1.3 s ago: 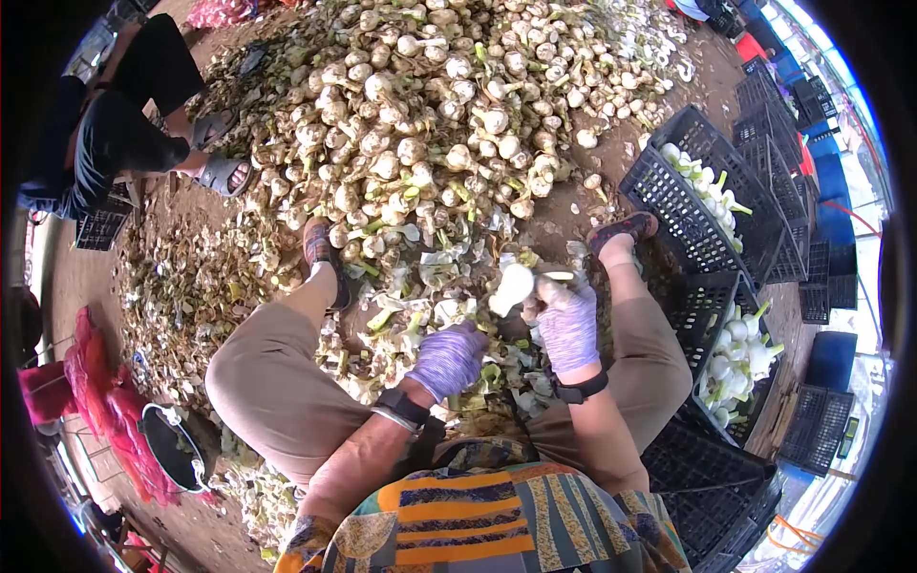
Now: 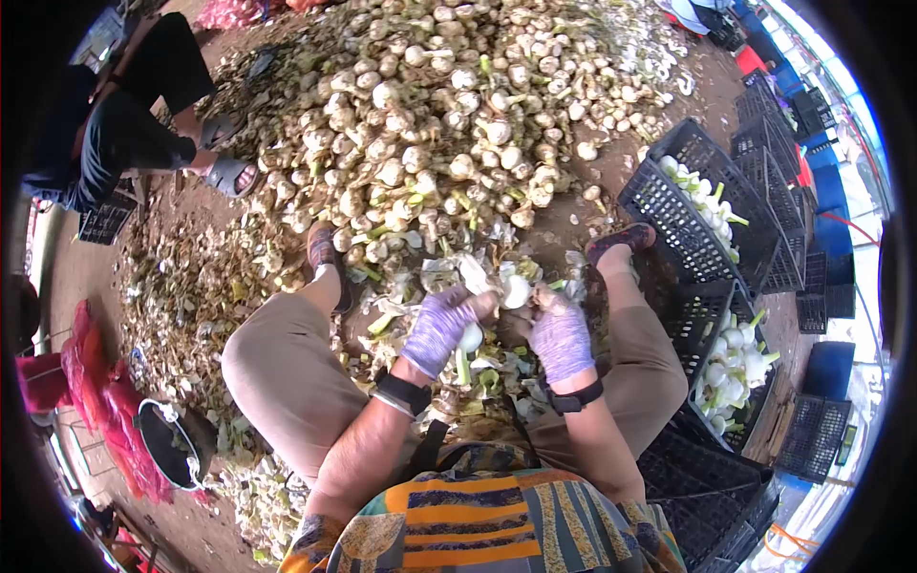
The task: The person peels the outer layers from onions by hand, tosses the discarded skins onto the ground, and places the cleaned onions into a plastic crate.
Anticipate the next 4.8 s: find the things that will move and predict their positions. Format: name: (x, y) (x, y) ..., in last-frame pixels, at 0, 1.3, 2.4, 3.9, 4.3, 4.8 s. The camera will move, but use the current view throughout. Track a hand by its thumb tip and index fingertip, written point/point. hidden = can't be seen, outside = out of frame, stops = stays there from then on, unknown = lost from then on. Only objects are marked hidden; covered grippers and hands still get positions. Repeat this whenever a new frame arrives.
large onion with green stalk: hidden hidden (484, 301) (502, 306) (489, 309) (486, 326)
left hand: (491, 297)/(491, 295) (473, 324)/(466, 322) (499, 331)/(476, 284) (510, 343)/(501, 284) (455, 295)/(489, 283) (469, 297)/(504, 310)
right hand: (538, 291)/(530, 285) (620, 195)/(620, 181) (530, 285)/(532, 259) (535, 313)/(530, 301) (521, 314)/(519, 290) (512, 315)/(512, 294)

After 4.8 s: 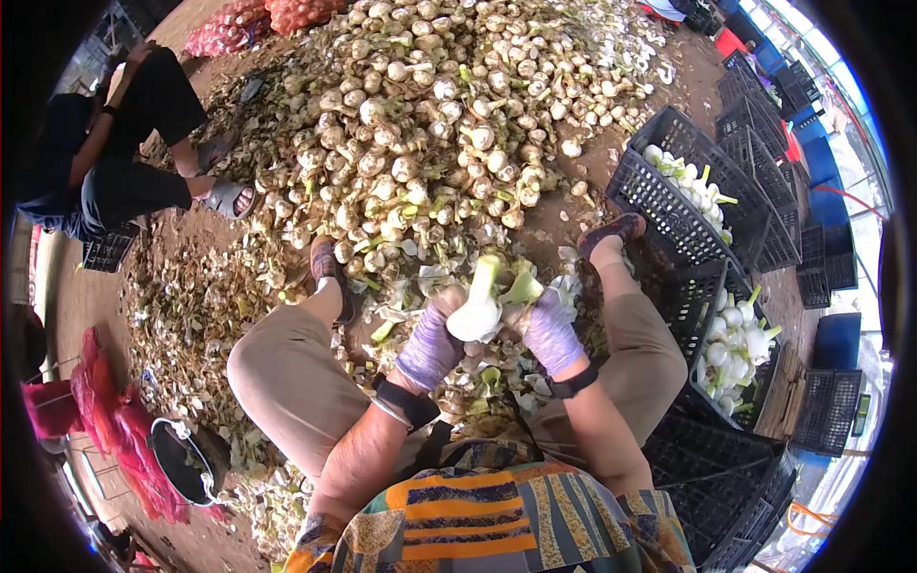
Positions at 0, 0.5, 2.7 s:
left hand: (456, 289)/(492, 301) (464, 291)/(468, 278) (454, 346)/(458, 337)
right hand: (503, 307)/(501, 287) (522, 295)/(519, 286) (620, 265)/(627, 248)

